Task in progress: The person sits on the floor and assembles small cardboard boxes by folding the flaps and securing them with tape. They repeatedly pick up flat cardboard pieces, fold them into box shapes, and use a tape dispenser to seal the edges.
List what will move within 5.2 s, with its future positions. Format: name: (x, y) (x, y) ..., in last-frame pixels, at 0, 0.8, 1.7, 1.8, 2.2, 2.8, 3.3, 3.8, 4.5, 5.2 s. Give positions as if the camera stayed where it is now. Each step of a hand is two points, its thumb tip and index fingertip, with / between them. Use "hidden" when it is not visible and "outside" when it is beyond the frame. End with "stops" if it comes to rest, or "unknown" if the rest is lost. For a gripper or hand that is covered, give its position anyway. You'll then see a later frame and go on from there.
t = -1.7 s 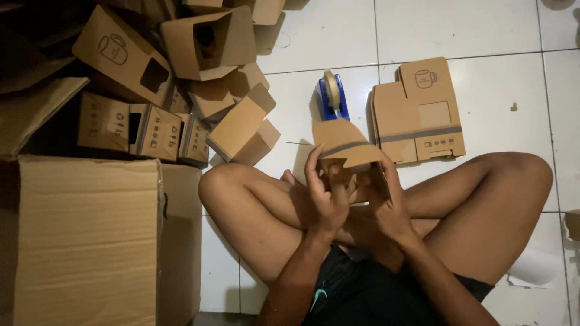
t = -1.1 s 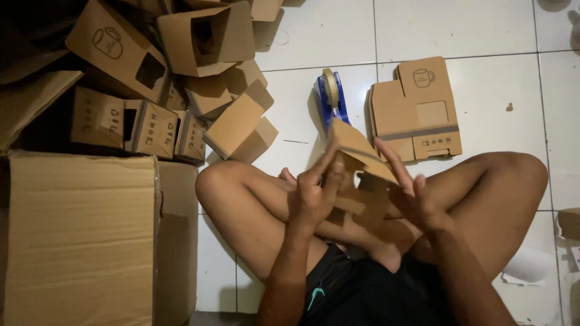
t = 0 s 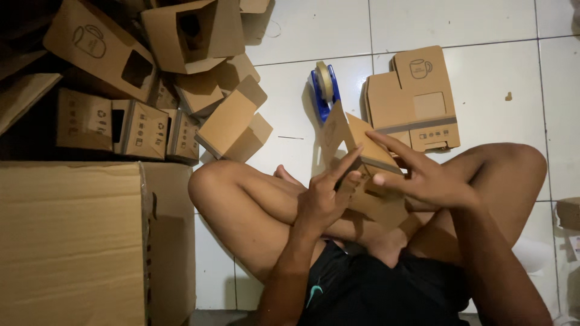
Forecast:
small brown cardboard mug box: (361, 163) (362, 163) (366, 165) (367, 165) (363, 166) (360, 167) (342, 163) (269, 138) stops
strip of clear tape: hidden hidden hidden hidden hidden hidden hidden (335, 116) (333, 122) (339, 142)
left hand: (356, 178)/(359, 151) (347, 167)/(341, 139) (383, 208)/(348, 136) (379, 203)/(343, 135) (369, 190)/(338, 137) (342, 167)/(345, 138) (339, 163)/(319, 138) (327, 138)/(321, 116) (329, 132)/(325, 120) (332, 133)/(324, 120)
right hand: (380, 177)/(372, 128) (353, 186)/(368, 128) (368, 160)/(370, 127) (369, 162)/(371, 130) (370, 171)/(382, 130) (361, 167)/(370, 135) (351, 154)/(352, 124) (332, 113)/(337, 113) (333, 120)/(336, 123) (341, 144)/(343, 148)

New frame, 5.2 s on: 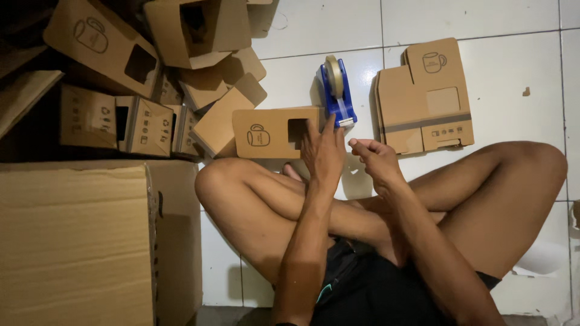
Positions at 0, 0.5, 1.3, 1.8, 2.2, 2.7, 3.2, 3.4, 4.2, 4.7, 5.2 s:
small brown cardboard mug box: (278, 132) (275, 135) (274, 140) (317, 137) (322, 134) (327, 136) (331, 137) (331, 137) (333, 139) (322, 132) (304, 128)
strip of clear tape: (349, 139) (348, 137) (342, 150) (336, 163) (339, 160) (345, 157) (347, 158) (347, 158) (363, 158) (368, 152) (358, 160)
left hand: (342, 130)/(334, 116) (350, 126)/(324, 109) (326, 135)/(321, 100) (329, 155)/(295, 120) (332, 157)/(310, 123) (332, 153)/(313, 120) (339, 155)/(320, 123) (338, 155)/(319, 123) (342, 154)/(327, 128) (366, 159)/(362, 144) (347, 155)/(351, 152)
right hand: (351, 141)/(353, 145) (349, 138)/(350, 142) (351, 145)/(351, 146) (339, 160)/(338, 157) (347, 158)/(345, 155) (358, 160)/(352, 153) (352, 158)/(349, 155) (350, 159)/(347, 157) (370, 159)/(364, 155) (385, 155)/(375, 154) (365, 164)/(360, 170)

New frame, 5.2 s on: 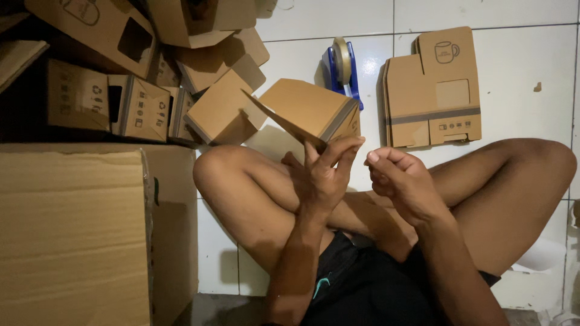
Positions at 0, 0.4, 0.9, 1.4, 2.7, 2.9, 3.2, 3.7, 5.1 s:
small brown cardboard mug box: (310, 116) (296, 112) (304, 113) (335, 127) (332, 124) (330, 124) (319, 125) (319, 128) (332, 135)
strip of clear tape: (365, 152) (363, 153) (361, 154) (358, 155) (360, 150) (357, 150) (349, 152) (348, 154) hidden
left hand: (355, 147)/(359, 144) (355, 145)/(355, 132) (333, 136)/(338, 120) (342, 143)/(331, 116) (360, 146)/(330, 130) (358, 143)/(331, 133) (352, 141)/(320, 133) (350, 142)/(316, 137) (336, 137)/(311, 128)
right hand: (371, 157)/(365, 162) (373, 155)/(371, 156) (378, 152)/(376, 152) (365, 153)/(362, 154) (360, 149)/(356, 151) (360, 153)/(358, 153) (354, 158)/(349, 150) (354, 160)/(370, 145) (349, 144)/(367, 124)

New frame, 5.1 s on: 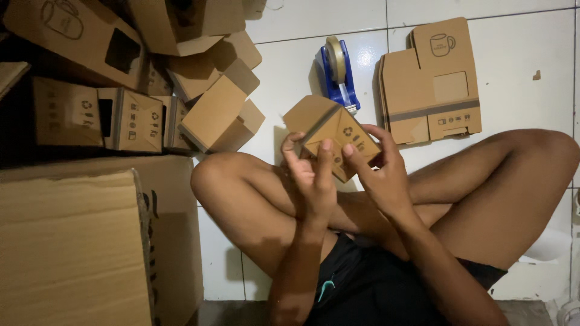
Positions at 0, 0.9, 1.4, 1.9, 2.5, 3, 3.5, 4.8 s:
small brown cardboard mug box: (330, 136) (327, 136) (355, 103) (171, 108) stops
small brown cardboard mug box: (430, 83) (430, 83) (430, 83) (430, 83) (426, 86) (443, 86) (361, 170) (367, 174)
left hand: (332, 142)/(307, 134) (317, 144)/(291, 132) (267, 143)/(287, 124) (281, 140)/(292, 136) (289, 137)/(295, 130) (426, 177)/(417, 147) (401, 182)/(324, 135) (357, 159)/(327, 120)
right hand: (347, 147)/(364, 125) (361, 163)/(368, 126) (364, 126)/(373, 106) (325, 153)/(319, 143) (467, 81)/(469, 90) (482, 115)/(489, 109) (403, 201)/(400, 157) (414, 208)/(405, 133)

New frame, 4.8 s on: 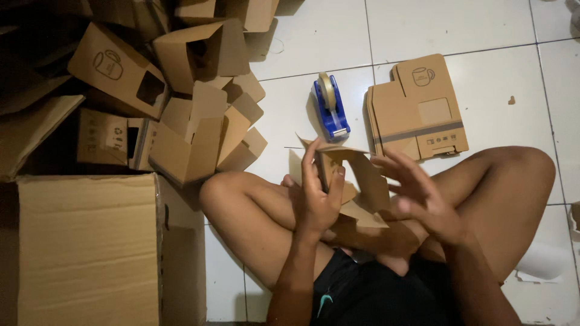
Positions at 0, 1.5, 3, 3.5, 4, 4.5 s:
small brown cardboard mug box: (352, 183) (363, 191) (362, 185) (362, 181) stops
left hand: (343, 171)/(317, 139) (366, 182)/(359, 156) (361, 175)/(364, 155) (361, 173)/(356, 151) (364, 172)/(352, 147) (366, 171)/(353, 143)
right hand: (392, 209)/(384, 148) (420, 191)/(370, 154) (375, 185)/(364, 150) (373, 182)/(364, 157) (382, 171)/(366, 148) (360, 195)/(368, 144)

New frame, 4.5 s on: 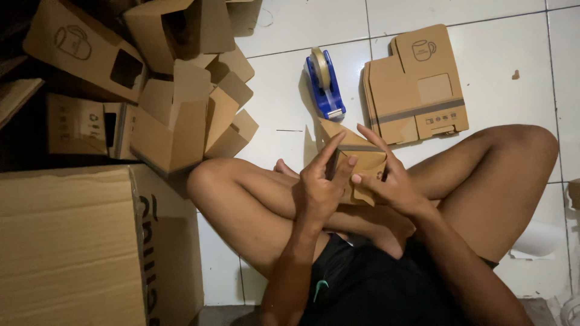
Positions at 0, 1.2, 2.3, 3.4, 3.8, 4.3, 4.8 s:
small brown cardboard mug box: (356, 166) (367, 159) (367, 161) (363, 163) (365, 165) stops
left hand: (359, 158)/(345, 128) (374, 192)/(355, 130) (377, 192)/(342, 123) (347, 159)/(336, 133) (355, 159)/(340, 132) (360, 162)/(345, 131) (362, 165)/(346, 130)
right hand: (353, 182)/(361, 127) (364, 175)/(375, 118) (374, 166)/(380, 122) (368, 169)/(376, 128) (372, 174)/(375, 131) (367, 175)/(369, 135) (370, 167)/(369, 135)

